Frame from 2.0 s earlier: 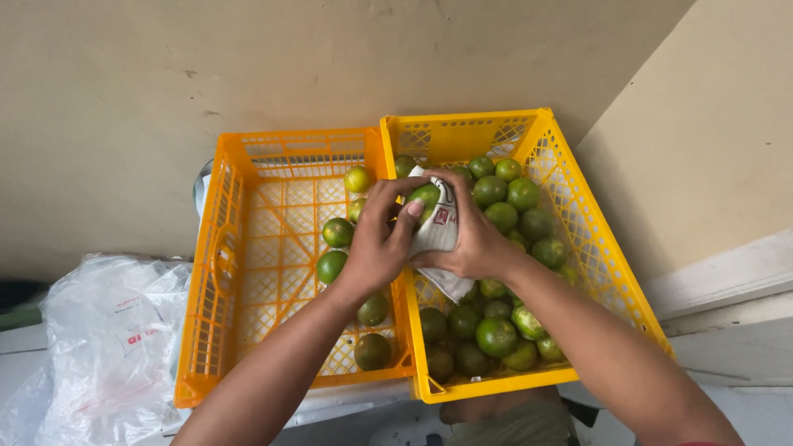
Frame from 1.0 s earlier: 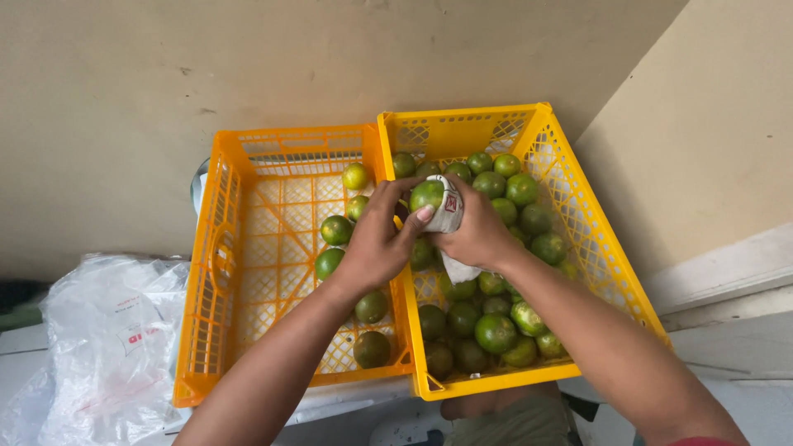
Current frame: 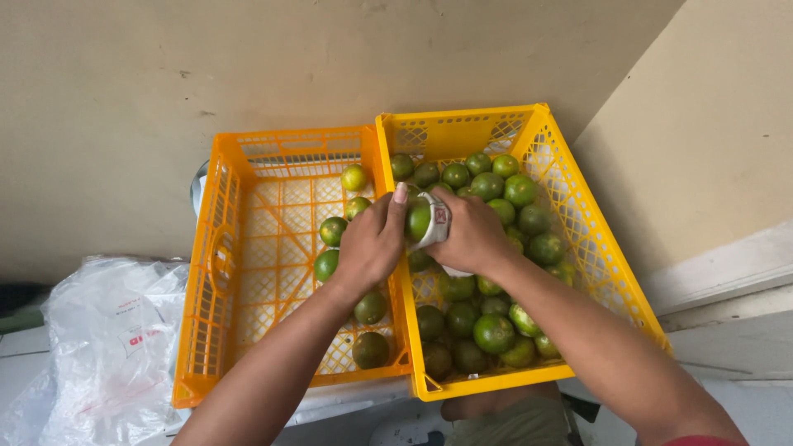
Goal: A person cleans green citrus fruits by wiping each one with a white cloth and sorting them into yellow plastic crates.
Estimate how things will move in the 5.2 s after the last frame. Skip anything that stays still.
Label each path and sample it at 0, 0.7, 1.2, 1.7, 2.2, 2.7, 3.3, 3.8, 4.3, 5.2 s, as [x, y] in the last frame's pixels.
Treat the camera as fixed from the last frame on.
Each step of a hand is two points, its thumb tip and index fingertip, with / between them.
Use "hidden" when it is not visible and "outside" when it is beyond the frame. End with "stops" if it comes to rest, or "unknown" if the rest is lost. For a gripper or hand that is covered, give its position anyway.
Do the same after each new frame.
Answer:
green citrus fruit: [419, 218] [421, 221] [429, 201] [414, 225] [425, 207] [417, 219] [427, 201] [425, 203] [426, 205] [412, 190]
left hand: [399, 186]/[409, 217] [413, 185]/[411, 221] [426, 216]/[414, 188] [407, 190]/[395, 249] [415, 207]/[407, 203] [398, 186]/[401, 233] [429, 220]/[419, 179] [436, 223]/[409, 180] [422, 204]/[411, 201] [407, 196]/[399, 178]
right hand: [419, 241]/[429, 215] [422, 240]/[433, 214] [418, 231]/[423, 210] [417, 242]/[428, 218] [416, 237]/[419, 216] [425, 242]/[429, 208] [428, 225]/[432, 201] [433, 228]/[438, 200] [439, 225]/[441, 193] [428, 195]/[413, 166]

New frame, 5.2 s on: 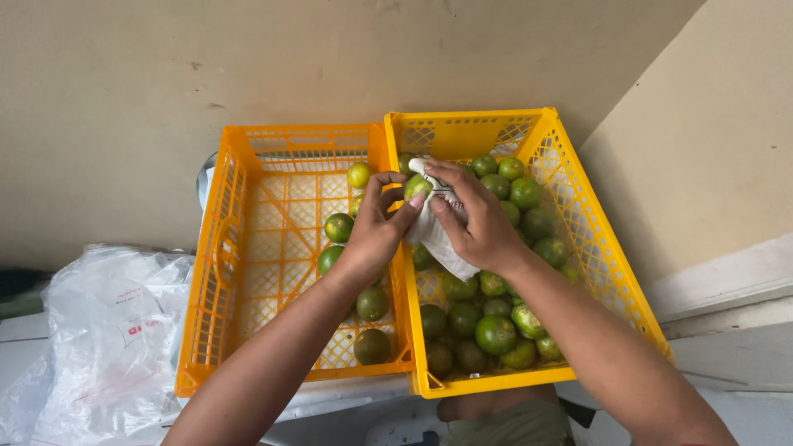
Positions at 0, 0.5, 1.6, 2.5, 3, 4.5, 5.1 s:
left hand: [414, 197]/[406, 179] [411, 191]/[408, 166] stops
right hand: [436, 196]/[421, 167] [425, 204]/[424, 158] [454, 194]/[438, 155] [452, 190]/[437, 153] [432, 202]/[428, 163] [440, 199]/[433, 163] [442, 199]/[437, 159]

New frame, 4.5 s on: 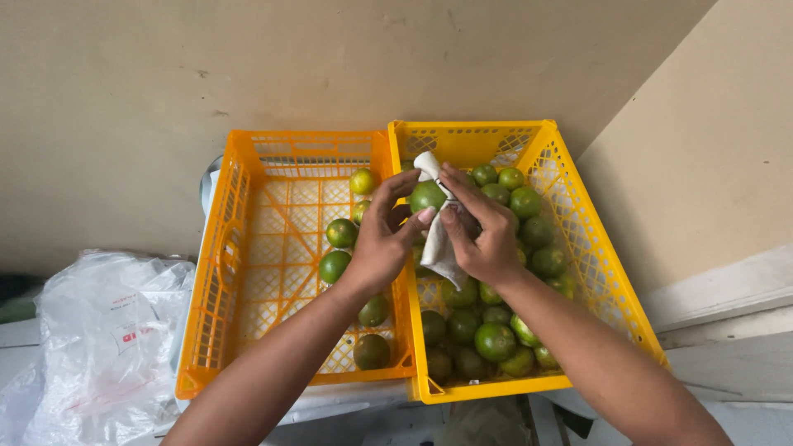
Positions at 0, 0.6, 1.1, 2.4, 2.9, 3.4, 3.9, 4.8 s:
white cloth with printed logo: [440, 230] [438, 228] [436, 210] [446, 233] [446, 219] [447, 228] [434, 224] [440, 227]
left hand: [429, 212]/[418, 170] [424, 202]/[414, 172] [414, 198]/[411, 165] [407, 185]/[426, 214] [412, 190]/[418, 220] [425, 201]/[419, 180] [419, 197]/[414, 159] [422, 204]/[421, 162]
right hand: [445, 205]/[438, 171] [447, 205]/[442, 167] [433, 213]/[427, 189] [450, 203]/[439, 169] [434, 218]/[436, 174] [465, 198]/[447, 161] [440, 207]/[441, 164] [451, 205]/[446, 166]

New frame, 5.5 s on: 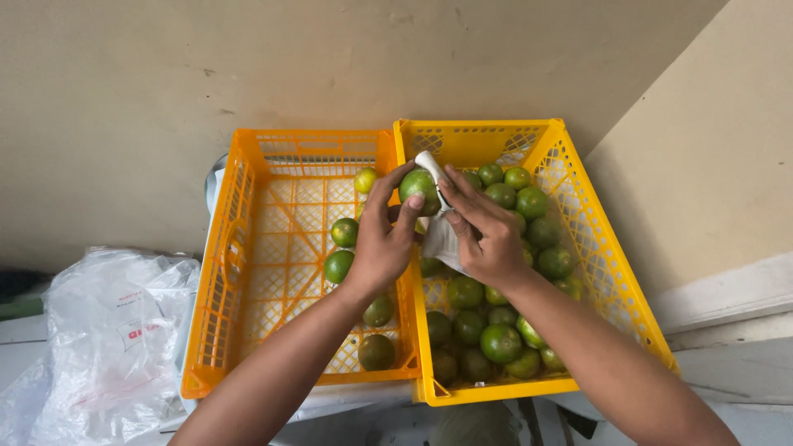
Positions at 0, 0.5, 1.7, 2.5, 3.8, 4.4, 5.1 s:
green citrus fruit: [419, 192] [415, 190] [413, 193] [423, 190] [425, 197] [434, 201] [427, 202]
left hand: [415, 197]/[410, 164] [423, 198]/[404, 161] [416, 195]/[404, 168] [431, 203]/[417, 161] [422, 195]/[424, 173] [418, 194]/[432, 195] [433, 208]/[421, 191]
right hand: [455, 205]/[437, 173] [456, 204]/[435, 175] [451, 207]/[433, 175] [452, 207]/[439, 170] [456, 206]/[444, 170] [471, 205]/[453, 172] [442, 218]/[444, 176]

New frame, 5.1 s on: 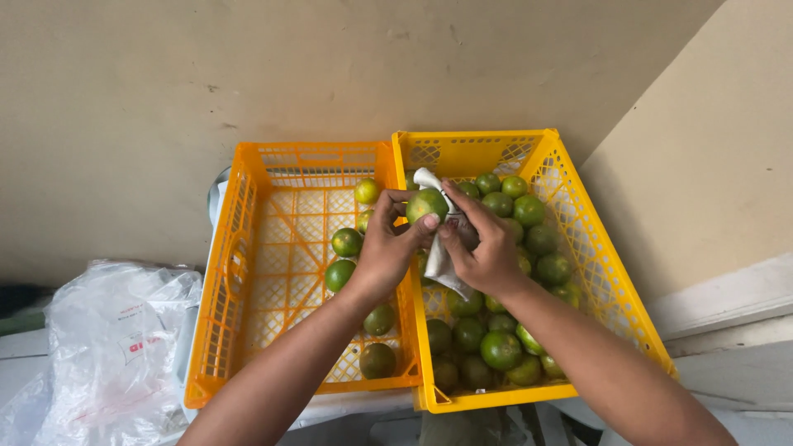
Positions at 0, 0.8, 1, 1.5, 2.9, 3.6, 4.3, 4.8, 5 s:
green citrus fruit: [426, 209] [433, 214] [428, 212] [431, 216] [433, 200] [422, 190] [421, 194] [418, 186] [419, 187]
white cloth with printed logo: [446, 238] [458, 239] [447, 236] [447, 245] [447, 236] [440, 237] [442, 241] [430, 235] [429, 239]
left hand: [431, 216]/[420, 199] [432, 218]/[419, 212] [426, 215]/[415, 216] [431, 216]/[419, 216] [431, 216]/[419, 185] [420, 204]/[404, 173] [416, 207]/[405, 175] [407, 199]/[403, 169] [406, 199]/[407, 167]
right hand: [441, 225]/[441, 184] [466, 204]/[446, 183] [435, 226]/[438, 184] [448, 219]/[438, 186] [468, 208]/[457, 171] [458, 208]/[446, 187] [460, 204]/[447, 179] [439, 218]/[438, 184] [445, 220]/[440, 185]

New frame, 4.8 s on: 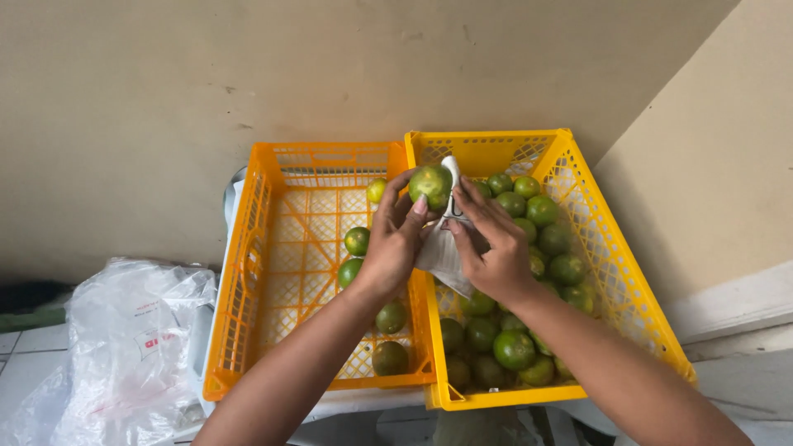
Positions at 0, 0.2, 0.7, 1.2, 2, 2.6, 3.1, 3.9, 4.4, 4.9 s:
green citrus fruit: [431, 187] [431, 189] [445, 209] [437, 205] [455, 217] [454, 221] [454, 232] [447, 216] [461, 224] [461, 229]
white cloth with printed logo: [442, 235] [442, 239] [457, 245] [456, 230] [467, 241] [471, 240] [471, 242] [462, 239] [477, 241] [477, 241]
left hand: [420, 200]/[415, 170] [419, 200]/[420, 169] [431, 211]/[441, 177] [440, 218]/[439, 180] [447, 221]/[454, 188] [460, 235]/[445, 198] [447, 229]/[452, 210] [447, 218]/[442, 208] [459, 237]/[461, 200] [457, 237]/[457, 205]
right hand: [452, 219]/[452, 185] [457, 221]/[454, 186] [456, 230]/[465, 178] [436, 234]/[455, 189] [426, 253]/[468, 172] [438, 235]/[455, 197] [433, 243]/[447, 201] [424, 255]/[456, 184] [439, 249]/[451, 199] [442, 251]/[455, 213]

